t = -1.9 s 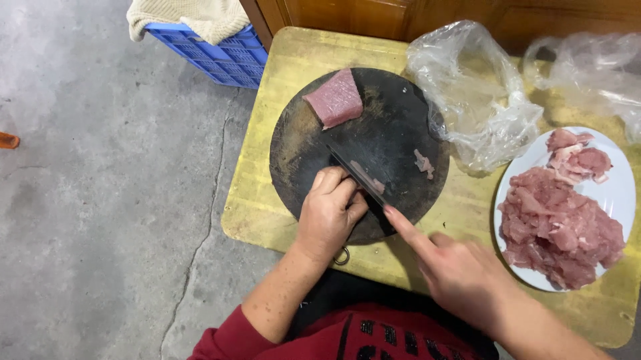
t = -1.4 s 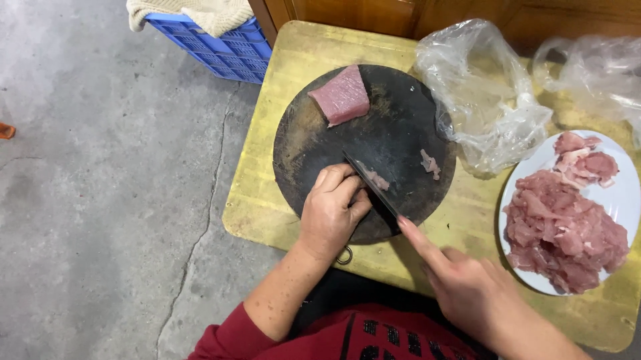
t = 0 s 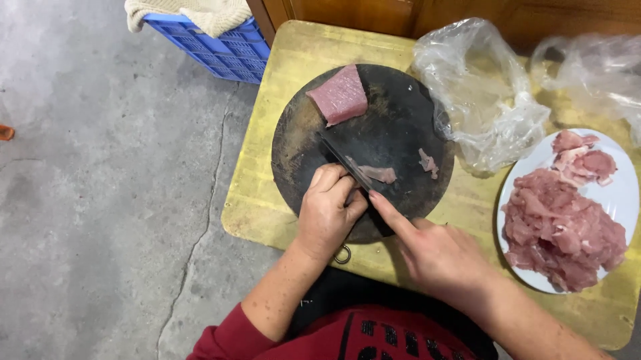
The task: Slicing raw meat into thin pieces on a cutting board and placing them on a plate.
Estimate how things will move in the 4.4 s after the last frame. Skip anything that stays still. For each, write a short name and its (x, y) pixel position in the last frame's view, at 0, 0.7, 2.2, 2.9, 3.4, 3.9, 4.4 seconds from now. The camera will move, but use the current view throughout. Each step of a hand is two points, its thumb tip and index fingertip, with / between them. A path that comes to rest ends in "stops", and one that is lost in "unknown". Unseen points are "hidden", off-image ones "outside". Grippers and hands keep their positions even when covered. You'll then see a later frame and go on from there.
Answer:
dark kitchen knife: (355, 178) (380, 201) (359, 187) (370, 200) (354, 183) (341, 172) (378, 189)
right hand: (398, 247)/(376, 197) (425, 271)/(405, 219) (401, 261)/(381, 209) (423, 278)/(395, 231) (388, 258)/(373, 206) (381, 247)/(363, 195) (423, 272)/(404, 215)

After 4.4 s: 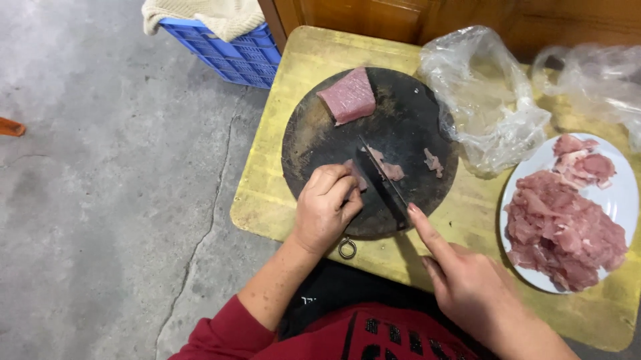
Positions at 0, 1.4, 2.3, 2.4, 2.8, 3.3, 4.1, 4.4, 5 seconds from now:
dark kitchen knife: (385, 186) (354, 181) (361, 192) (364, 195) (363, 192) (361, 191) (354, 189) (361, 196) (339, 170)
small piece of raw meat: (356, 179) (345, 191) hidden hidden hidden (346, 189) (341, 195) stops
left hand: (355, 183)/(354, 180) (353, 183)/(350, 184) (352, 183)/(346, 187) (355, 184)/(346, 188) (354, 183)/(346, 187) (351, 182)/(348, 184) (350, 184)/(343, 190) (351, 185)/(341, 192) (351, 183)/(343, 185)
right hand: (427, 268)/(410, 211) (397, 253)/(373, 202) (401, 265)/(381, 216) (407, 266)/(383, 219) (407, 264)/(380, 217) (405, 265)/(379, 213) (390, 261)/(374, 211) (403, 269)/(379, 219) (379, 241)/(358, 192)

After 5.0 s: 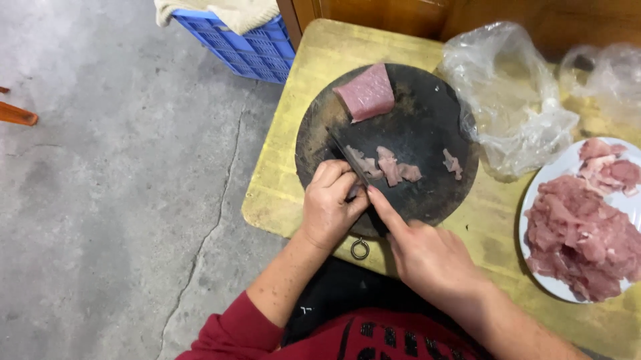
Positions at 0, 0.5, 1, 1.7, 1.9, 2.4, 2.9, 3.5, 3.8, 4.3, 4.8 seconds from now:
dark kitchen knife: (353, 167) (394, 187) (358, 176) (355, 171) (360, 182) (371, 201) (363, 188) (353, 172) (403, 189) (402, 197) (388, 201)
small piece of raw meat: (354, 188) (360, 177) (351, 189) (350, 187) (350, 190) (346, 194) (348, 192) (349, 186) (356, 178) (382, 182) (370, 199)
left hand: (365, 181)/(356, 183) (360, 181)/(361, 182) (361, 182)/(351, 191) (357, 181)/(353, 184) (354, 181)/(353, 182) (356, 182)/(351, 186) (356, 182)/(347, 188) (354, 188)/(351, 179) (358, 182)/(361, 175) (383, 194)/(382, 186) (381, 192)/(375, 192)
right hand: (392, 241)/(372, 190) (431, 271)/(421, 215) (401, 257)/(381, 205) (395, 247)/(372, 194) (402, 257)/(380, 205) (421, 280)/(398, 228) (401, 263)/(382, 212) (387, 243)/(369, 192) (432, 271)/(423, 213) (443, 281)/(429, 227) (436, 282)/(411, 232)

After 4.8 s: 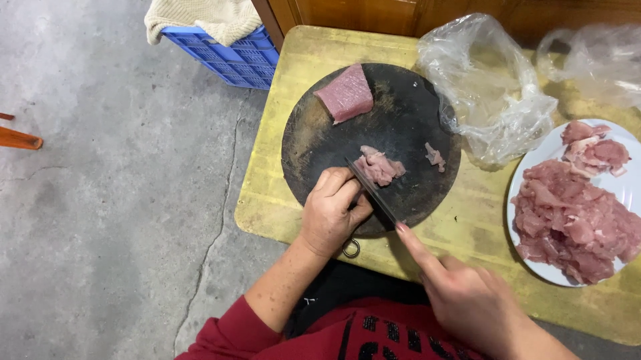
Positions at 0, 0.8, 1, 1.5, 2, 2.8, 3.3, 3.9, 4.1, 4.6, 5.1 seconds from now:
dark kitchen knife: (376, 198) (372, 195) (350, 170) (375, 183) (357, 184) (360, 183) (376, 184) (368, 198) (347, 175) (366, 201) (361, 194)
small piece of raw meat: (356, 198) (355, 195) (352, 193) (355, 177) (351, 196) (349, 193) (350, 182) (348, 193) stops
left hand: (366, 189)/(360, 190) (365, 188)/(355, 191) (358, 187)/(357, 185) (359, 189)/(358, 184) (355, 190)/(351, 190) (352, 187)/(353, 186) (352, 187)/(352, 184) (353, 188)/(347, 190) (350, 186)/(350, 187) (348, 188)/(343, 194) (350, 189)/(343, 193)
right hand: (427, 276)/(399, 228) (418, 268)/(390, 219) (393, 241)/(369, 190) (410, 248)/(392, 195) (402, 260)/(381, 210) (400, 257)/(379, 206) (426, 268)/(403, 211) (418, 273)/(392, 221) (386, 245)/(369, 194) (421, 276)/(396, 228) (409, 266)/(384, 214)

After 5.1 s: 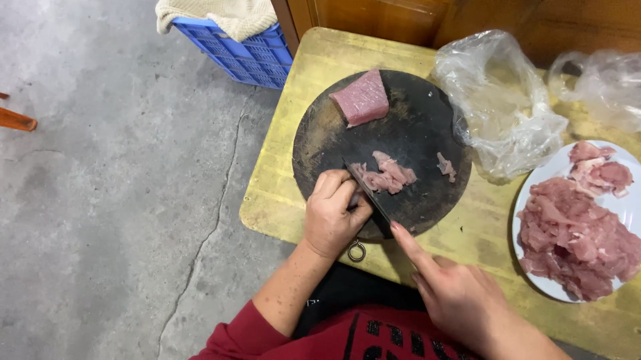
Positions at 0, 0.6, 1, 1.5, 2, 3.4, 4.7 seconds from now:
dark kitchen knife: (370, 198) (350, 173) (379, 193) (353, 183) (358, 190) (364, 198) (363, 203)
right hand: (413, 273)/(391, 220) (388, 245)/(369, 196) (423, 275)/(405, 216) (391, 259)/(375, 208) (396, 262)/(377, 212) (408, 275)/(383, 222) (408, 278)/(387, 226)

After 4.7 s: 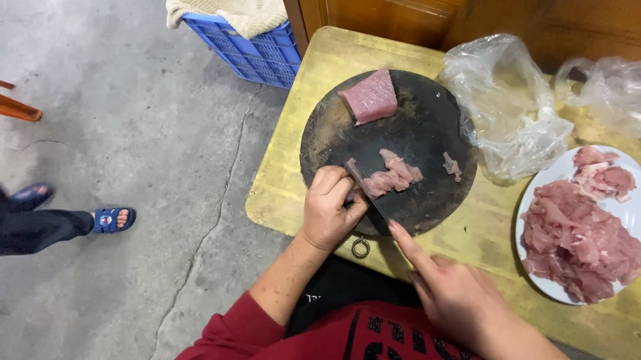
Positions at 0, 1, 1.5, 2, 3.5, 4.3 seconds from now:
dark kitchen knife: (369, 198) (356, 177) (382, 184) (412, 193) (354, 177) (355, 181)
left hand: (359, 186)/(351, 194) (354, 186)/(353, 187) (362, 200)/(358, 201) (354, 197)/(354, 198) (357, 193)/(351, 196) (358, 190)/(355, 189)
right hand: (411, 273)/(391, 222) (392, 251)/(375, 199) unknown

